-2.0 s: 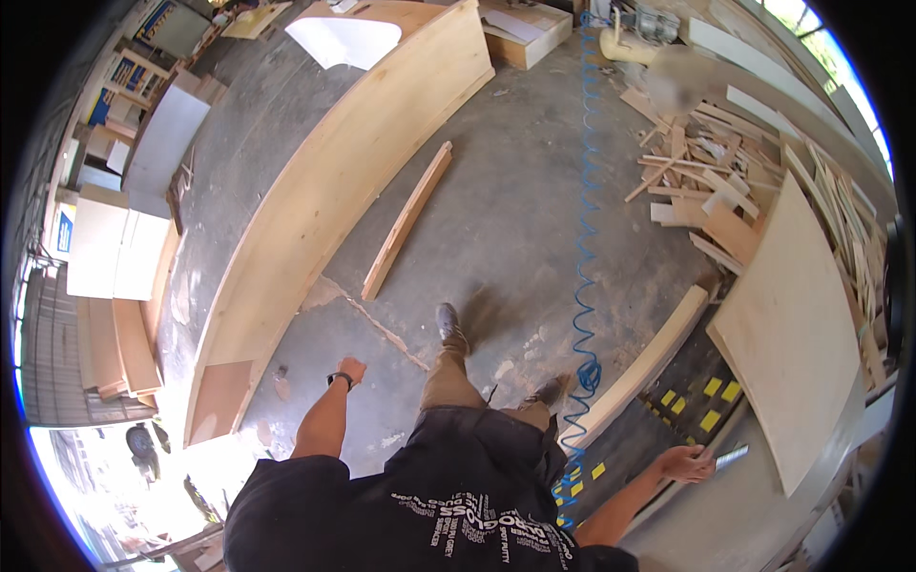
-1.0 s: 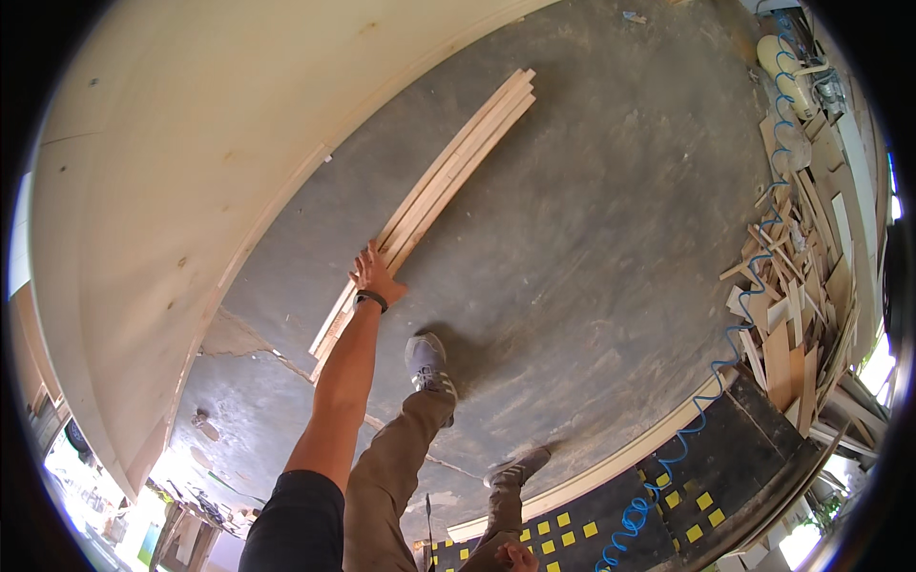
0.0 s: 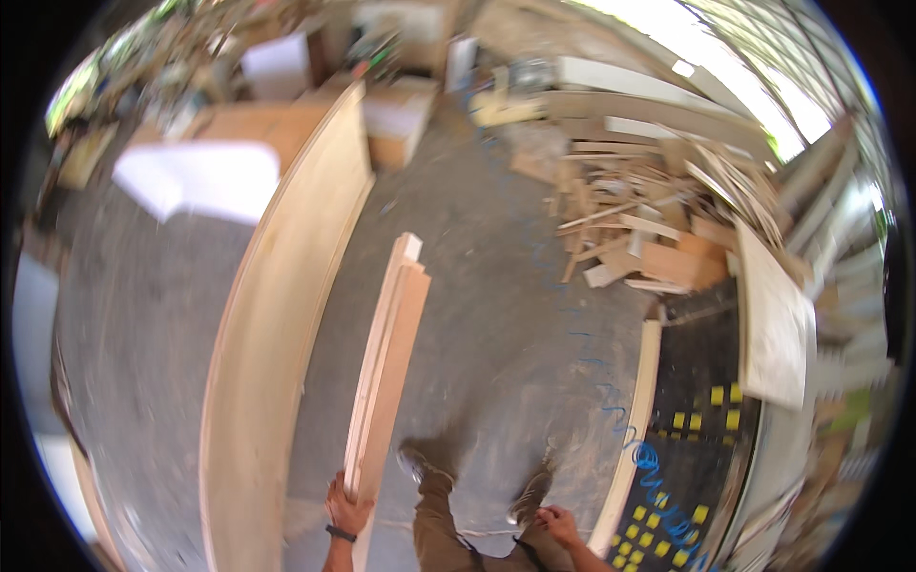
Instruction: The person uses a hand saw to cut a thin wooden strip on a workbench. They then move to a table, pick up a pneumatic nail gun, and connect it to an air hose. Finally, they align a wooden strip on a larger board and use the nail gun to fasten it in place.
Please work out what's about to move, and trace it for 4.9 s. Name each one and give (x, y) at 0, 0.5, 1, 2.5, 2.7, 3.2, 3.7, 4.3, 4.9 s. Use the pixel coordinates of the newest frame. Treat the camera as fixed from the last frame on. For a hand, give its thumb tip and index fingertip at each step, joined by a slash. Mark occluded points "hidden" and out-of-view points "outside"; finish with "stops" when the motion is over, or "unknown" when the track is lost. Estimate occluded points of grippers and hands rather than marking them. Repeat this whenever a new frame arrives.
wide pinkish plywood plank: (394, 386) (694, 292) (774, 348) (752, 331) (747, 332) (764, 336) (757, 349) (752, 350) (763, 356)
narrow wooden strip: (381, 383) hidden hidden (766, 326) (766, 326) (776, 333) (761, 342) (759, 339) (771, 352)
wide pale plywood plank with a knot: hidden hidden hidden (791, 350) (785, 346) (800, 348) (816, 349) stops
narrow wooden strip: (369, 380) (694, 270) (766, 326) (759, 316) stops
left hand: (371, 501)/(339, 471) (620, 441)/(636, 397) (755, 367)/(775, 340) (745, 291)/(753, 270) (745, 293)/(751, 273) (751, 294)/(762, 277) (746, 311)/(753, 299) (743, 333)/(758, 316) (761, 341)/(766, 329)
right hand: (540, 510)/(536, 512) (641, 510)/(634, 511) (683, 502)/(676, 500) (774, 399)/(773, 411) (772, 407)/(765, 418) (792, 422)/(782, 426) (771, 446)/(766, 445) (776, 434)/(764, 443) (779, 447)/(773, 446)

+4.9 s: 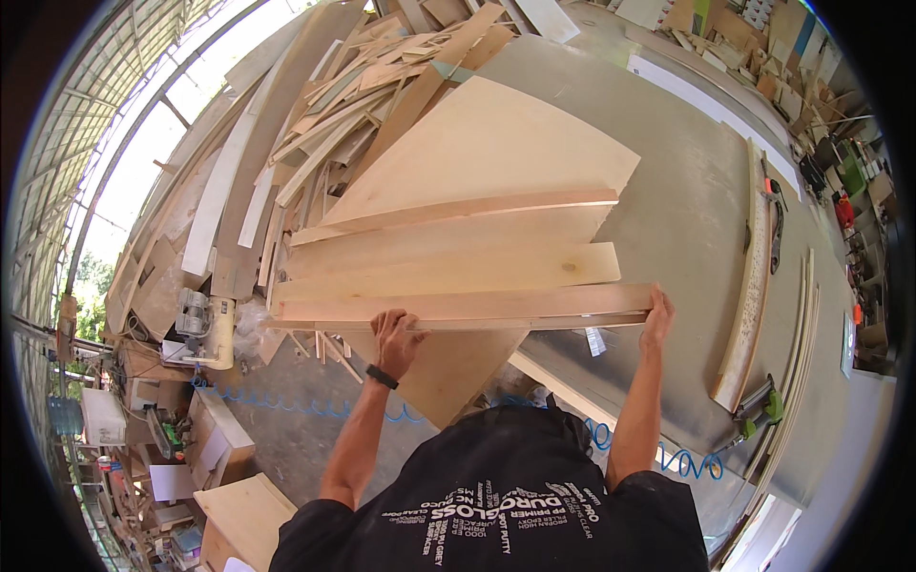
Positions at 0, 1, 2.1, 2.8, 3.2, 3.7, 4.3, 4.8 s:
wide pinkish plywood plank: (461, 323) (483, 330) (432, 354) (437, 336) (438, 344) (567, 389) (656, 425) (652, 424)
narrow wooden strip: (464, 305) (486, 308) (430, 329) hidden hidden hidden hidden (664, 407)
silver nail strips: (594, 342) (594, 342) (594, 342) (594, 342) (585, 314) (597, 329) stops
left hand: (429, 335)/(415, 320) (455, 341)/(458, 297) (410, 332)/(406, 331) (270, 351)/(277, 356) (278, 328)/(289, 320) (419, 328)/(430, 319) (573, 370)/(575, 362) (612, 391)/(608, 386)
right hand: (657, 285)/(648, 290) (650, 282)/(646, 276) (576, 294)/(584, 308) (579, 311)/(587, 323) (584, 321)/(586, 329) (711, 419)/(702, 418) (749, 460)/(745, 457) (763, 470)/(756, 467)

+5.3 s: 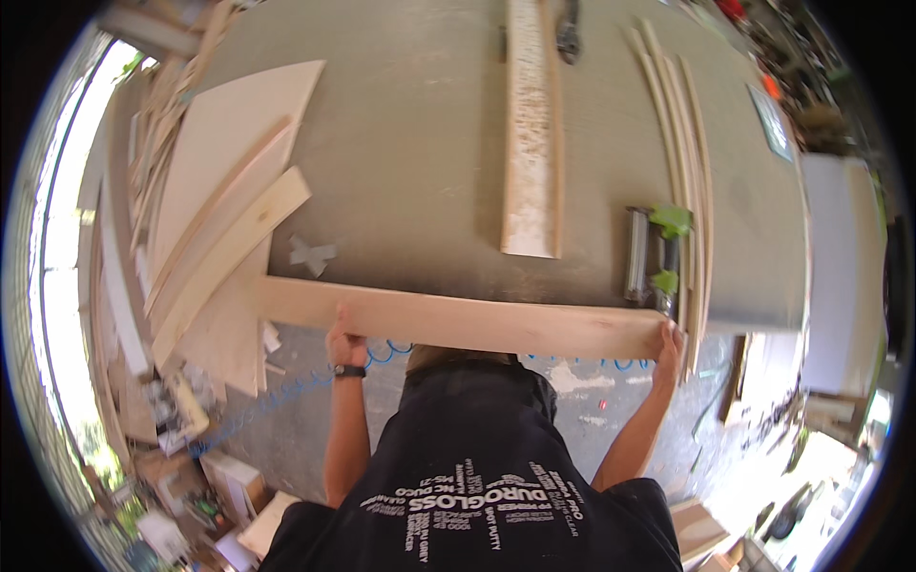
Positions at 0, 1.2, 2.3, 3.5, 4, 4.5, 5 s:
wide pinkish plywood plank: (465, 323) (503, 334) (533, 320) (562, 318) stops
narrow wooden strip: (467, 302) (506, 309) (537, 298) (563, 298) stops
left hand: (337, 307)/(346, 299) (309, 324)/(317, 315) (388, 292)/(370, 281) (633, 353)/(646, 309) stops
right hand: (665, 324)/(662, 317) (660, 324)/(655, 320) (657, 324)/(655, 321) (651, 323)/(650, 320) stops

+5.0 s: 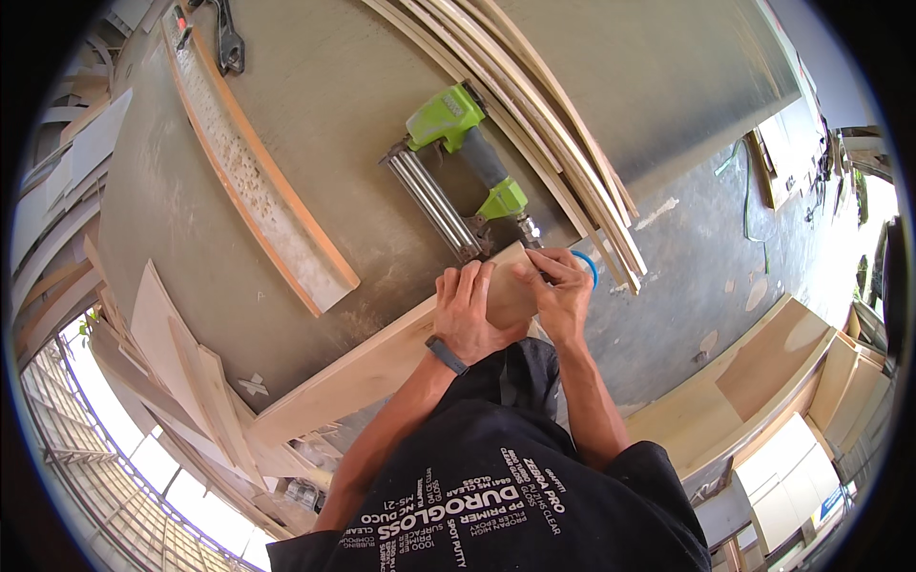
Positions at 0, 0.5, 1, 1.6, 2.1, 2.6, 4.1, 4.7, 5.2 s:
green pneumatic nail gun: (454, 160) (454, 160) (454, 160) (454, 160) (454, 160) (454, 160) (570, 299) stops
blue coiled air hose: (585, 266) (585, 266) (585, 266) (585, 266) (585, 266) (585, 266) (577, 387) stops
right hand: (521, 269)/(529, 252) (520, 267)/(526, 248) (520, 264)/(527, 248) (525, 262)/(527, 248) (523, 277)/(521, 244) (527, 197)/(541, 207) (585, 346)/(599, 354) (580, 343)/(591, 351) (581, 344)/(592, 352)

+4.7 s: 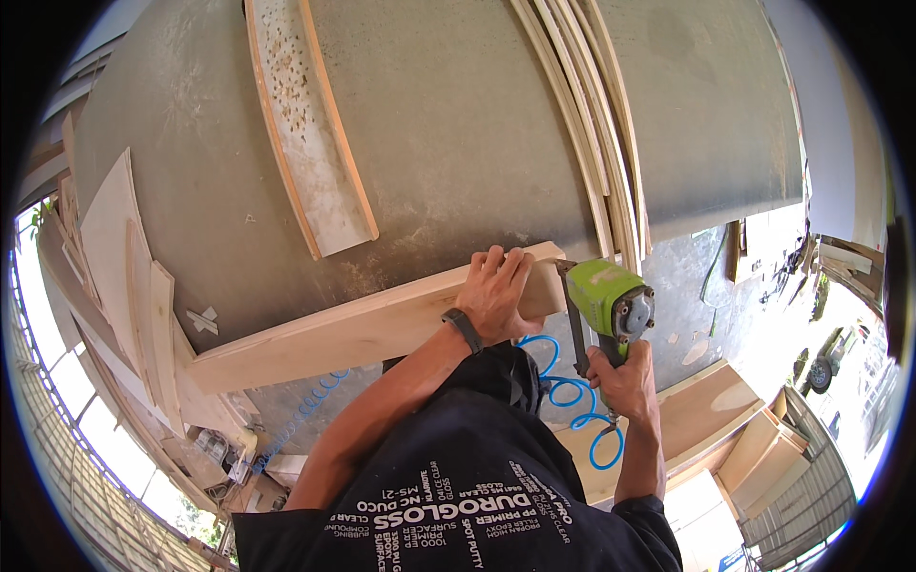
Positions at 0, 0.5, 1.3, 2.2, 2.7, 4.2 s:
wide pinkish plywood plank: (379, 329) (380, 328) (378, 328) (376, 327) (368, 333) (348, 337)
narrow wooden strip: (375, 300) (376, 298) (374, 300) (371, 300) (358, 306) (336, 312)
green pneumatic nail gun: (605, 306) (604, 305) (601, 306) (589, 308) (593, 313) (519, 334)
blue coiled air hose: (567, 392) (566, 391) (562, 393) (559, 391) (546, 400) (482, 428)
left hand: (531, 315)/(529, 258) (531, 316)/(529, 257) (530, 316)/(529, 257) (530, 316)/(530, 257) (521, 321)/(522, 254) (392, 343)/(382, 303)
right hand: (592, 349)/(595, 359) (591, 350)/(595, 360) (586, 349)/(590, 357) (577, 351)/(584, 361) (579, 345)/(585, 355) (522, 364)/(531, 374)

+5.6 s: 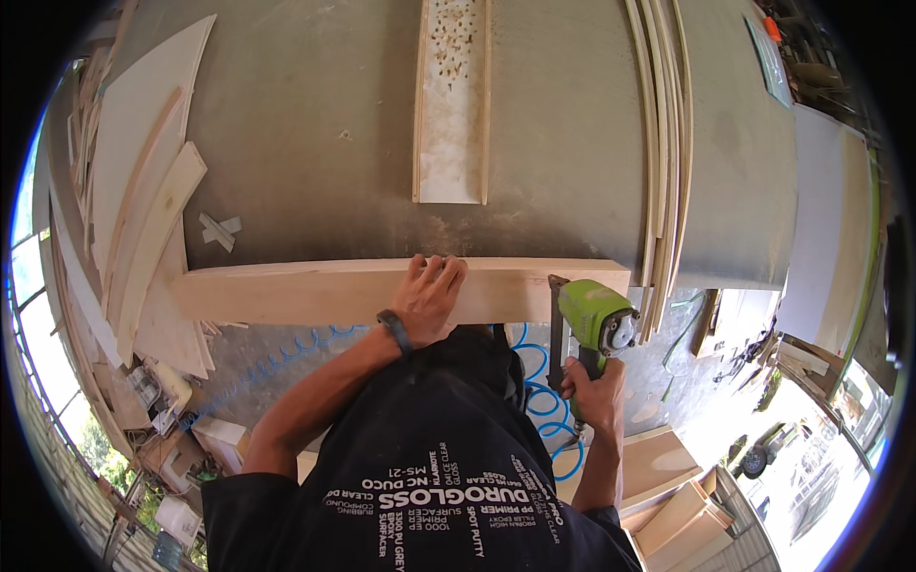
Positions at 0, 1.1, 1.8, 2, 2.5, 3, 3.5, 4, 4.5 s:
wide pinkish plywood plank: (396, 295) (384, 292) (376, 291) (395, 296) (425, 293) (420, 293) (418, 293) (412, 290) (399, 293)
narrow wooden strip: (396, 265) (383, 264) (377, 264) (393, 266) (431, 262) (423, 262) (420, 261) (414, 260) (399, 261)
green pneumatic nail gun: (594, 322) (545, 316) (542, 311) (554, 313) (544, 313) (518, 310) stops
blue coiled air hose: (541, 403) (528, 404) (517, 405) (513, 404) (504, 407) (501, 405) (498, 406) stops
left hand: (449, 314)/(460, 268) (452, 314)/(464, 267) (441, 313)/(447, 261) (388, 312)/(382, 264) (428, 313)/(427, 266) (428, 313)/(430, 271) (429, 315)/(430, 268) (431, 316)/(431, 266) (393, 314)/(382, 260)
right hand: (569, 358)/(571, 369) (530, 358)/(537, 369) (524, 352)/(529, 365) (531, 353)/(534, 365) (521, 354)/(526, 367) (501, 353)/(509, 369) (501, 352)/(508, 368) (492, 353)/(501, 369) (494, 350)/(501, 364)

